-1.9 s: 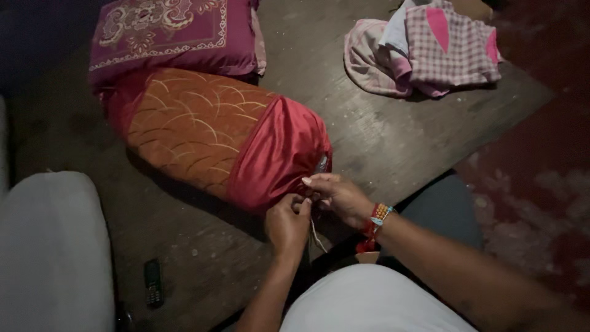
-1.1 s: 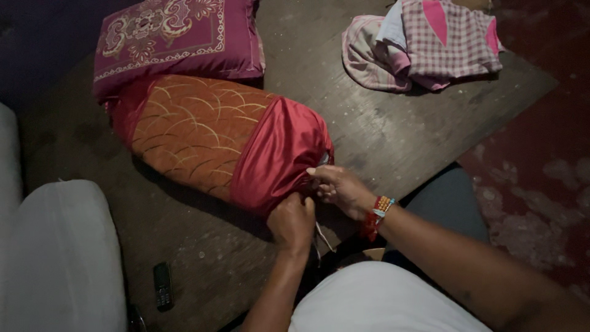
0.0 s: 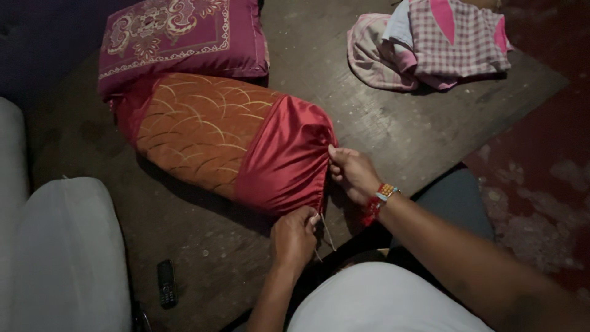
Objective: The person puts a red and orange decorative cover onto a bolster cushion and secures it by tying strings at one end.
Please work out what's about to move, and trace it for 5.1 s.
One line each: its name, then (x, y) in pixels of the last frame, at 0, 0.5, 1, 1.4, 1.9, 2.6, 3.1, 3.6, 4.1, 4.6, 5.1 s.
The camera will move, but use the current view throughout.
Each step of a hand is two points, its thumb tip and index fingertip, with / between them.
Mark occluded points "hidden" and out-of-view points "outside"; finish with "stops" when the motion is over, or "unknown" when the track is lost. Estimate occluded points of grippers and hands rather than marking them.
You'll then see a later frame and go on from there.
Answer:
left hand: (315, 217)/(315, 214) (313, 220)/(314, 216) (314, 218)/(313, 218) (314, 217)/(314, 215) (315, 215)/(313, 218) (318, 220)/(316, 221) (316, 224)/(316, 223) (315, 228)/(318, 224) (315, 224)/(315, 222) (318, 221)/(318, 222) (322, 229)/(322, 227)
right hand: (330, 145)/(333, 157) (326, 159)/(323, 166) (315, 183)/(318, 194) (333, 177)/(333, 185) (317, 183)/(324, 190) (317, 182)/(327, 192) (318, 175)/(321, 179) (327, 150)/(328, 157) (321, 155)/(323, 164) (325, 166)/(330, 177) (322, 172)/(325, 178)

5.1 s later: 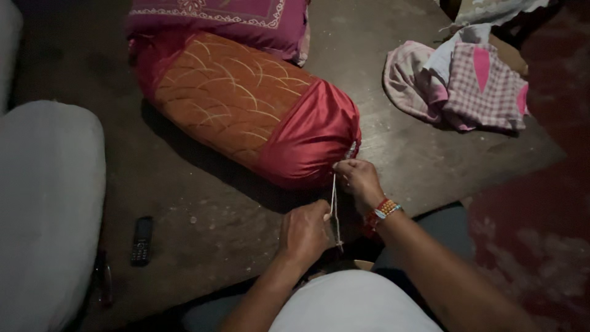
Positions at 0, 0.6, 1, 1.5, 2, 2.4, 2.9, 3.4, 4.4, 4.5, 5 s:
bolster cushion with red and orange cover: (247, 108) (248, 112) (248, 105) (220, 83) (225, 137) (227, 129) (228, 127) (220, 139) (228, 139) (231, 137) (223, 134)
left hand: (325, 217)/(326, 215) (330, 218)/(331, 217) (299, 179)/(277, 152) (292, 153)/(272, 144) (323, 234)/(323, 235) (341, 146)/(340, 142) (337, 135)/(344, 122) (325, 158)/(328, 146) (332, 158)/(331, 155) (325, 157)/(328, 149) (332, 153)/(328, 147)
right hand: (335, 164)/(336, 171) (336, 164)/(336, 168) (348, 146)/(356, 129) (334, 118)/(309, 76) (325, 212)/(307, 193) (362, 138)/(353, 148) (339, 132)/(336, 143) (338, 154)/(336, 171) (345, 143)/(342, 148) (346, 144)/(343, 148) (352, 143)/(348, 147)

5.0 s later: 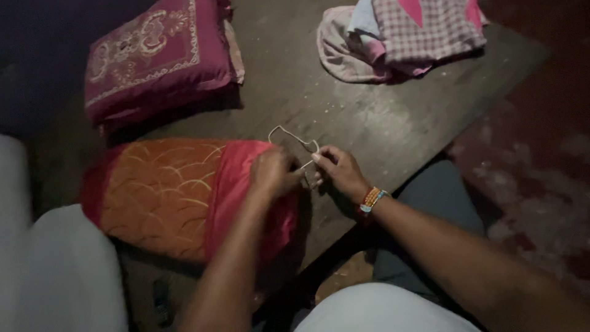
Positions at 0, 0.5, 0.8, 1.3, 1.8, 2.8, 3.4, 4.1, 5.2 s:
bolster cushion with red and orange cover: (189, 199) (191, 200) (188, 204) (176, 207) (174, 202) (177, 200) (180, 208) (185, 208) (187, 210)
left hand: (299, 173)/(294, 169) (295, 150)/(298, 153) (306, 153)/(308, 153) (304, 151)/(306, 150) (302, 149)/(303, 148) (297, 159)/(300, 151) (302, 202)/(301, 201) (293, 226)/(291, 218) (287, 248)/(285, 238)
right hand: (315, 157)/(315, 160) (327, 158)/(329, 150) (303, 172)/(306, 170) (299, 177)/(303, 185) (302, 171)/(306, 179) (311, 161)/(313, 167) (311, 155)/(312, 161) (307, 154)/(303, 158) (296, 237)/(286, 225)

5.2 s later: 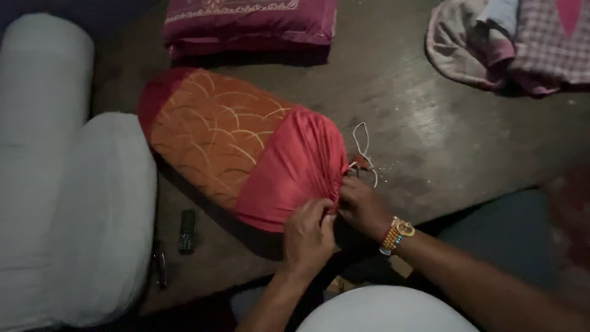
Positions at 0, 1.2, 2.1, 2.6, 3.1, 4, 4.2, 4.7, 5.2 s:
bolster cushion with red and orange cover: (242, 149) (239, 142) (230, 138) (227, 143) (235, 135) (234, 135) (234, 132) (266, 125) (267, 110)
left hand: (329, 216)/(330, 206) (346, 182)/(347, 178) (272, 206)/(275, 165) (289, 199)/(259, 161) (307, 205)/(267, 160) (262, 175)/(220, 166) (265, 171)/(231, 158) (321, 227)/(320, 214) (334, 201)/(315, 149)
right hand: (336, 208)/(330, 194) (325, 209)/(317, 197) (319, 220)/(304, 202) (328, 192)/(330, 148) (333, 168)/(330, 149) (311, 139)/(319, 122) (306, 120)/(300, 113) (291, 220)/(283, 211) (362, 189)/(347, 166)

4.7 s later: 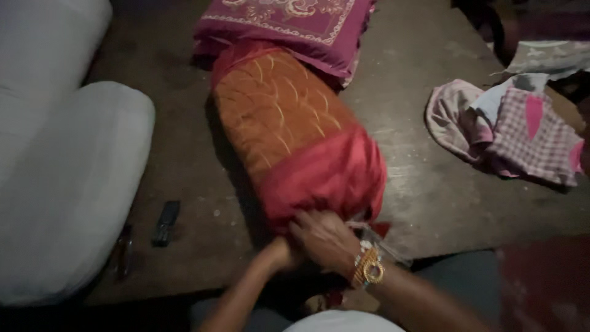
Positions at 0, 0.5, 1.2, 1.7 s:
bolster cushion with red and orange cover: (295, 140) (308, 127) (306, 144) (302, 146)
left hand: (317, 252)/(318, 239) (344, 229)/(343, 175) (336, 208)/(343, 176) (338, 213)/(345, 192)
right hand: (297, 237)/(291, 226) (374, 224)/(368, 199) (371, 221)/(358, 203) (357, 239)/(343, 225)

